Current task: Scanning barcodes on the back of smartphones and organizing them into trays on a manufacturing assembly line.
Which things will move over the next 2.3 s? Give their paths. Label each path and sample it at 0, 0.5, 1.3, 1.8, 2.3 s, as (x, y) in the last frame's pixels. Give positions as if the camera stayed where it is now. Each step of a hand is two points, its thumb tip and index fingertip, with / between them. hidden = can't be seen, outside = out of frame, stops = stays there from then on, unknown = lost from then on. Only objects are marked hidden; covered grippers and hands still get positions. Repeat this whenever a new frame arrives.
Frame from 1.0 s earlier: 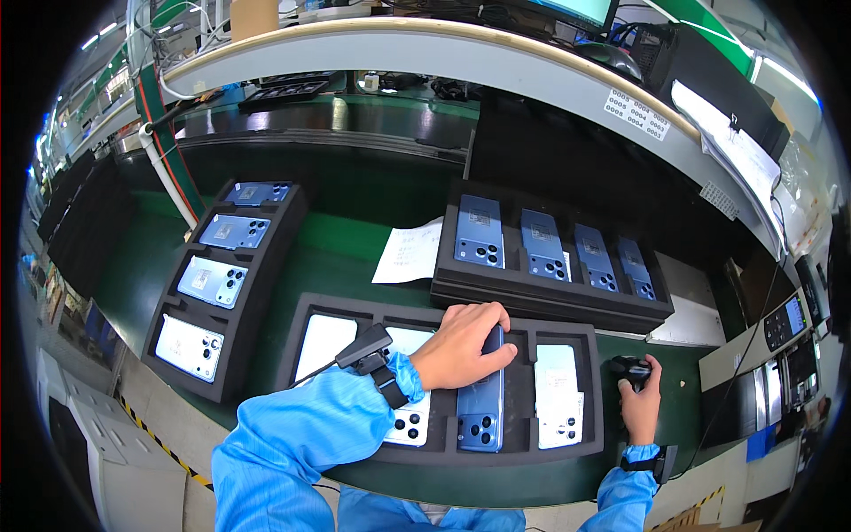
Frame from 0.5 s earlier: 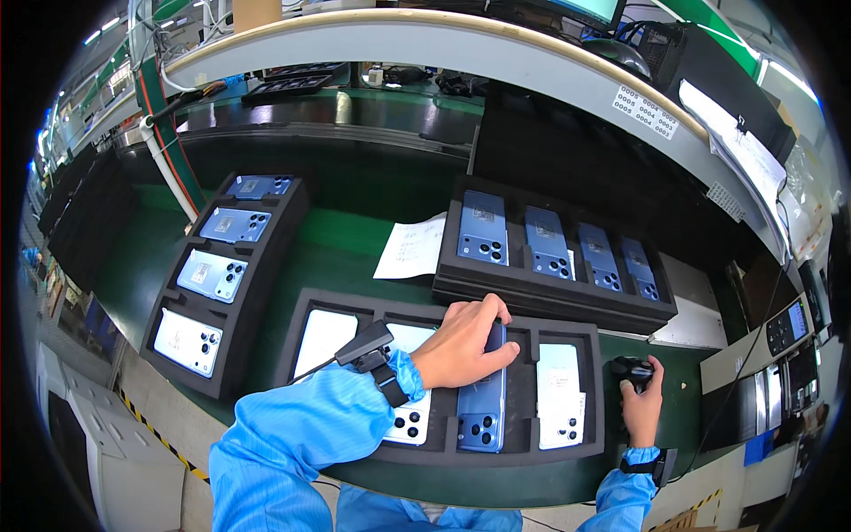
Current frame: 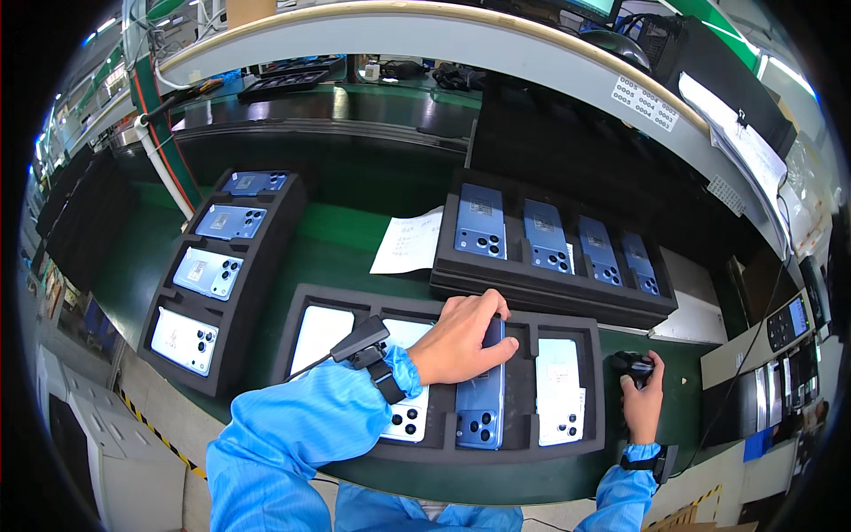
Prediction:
small white barcode label: hidden hidden hidden (739, 394) (508, 397)
right hand: (629, 380)/(651, 352) (624, 381)/(647, 353) (776, 355)/(766, 353) (731, 391)/(725, 394) (517, 425)/(523, 427)

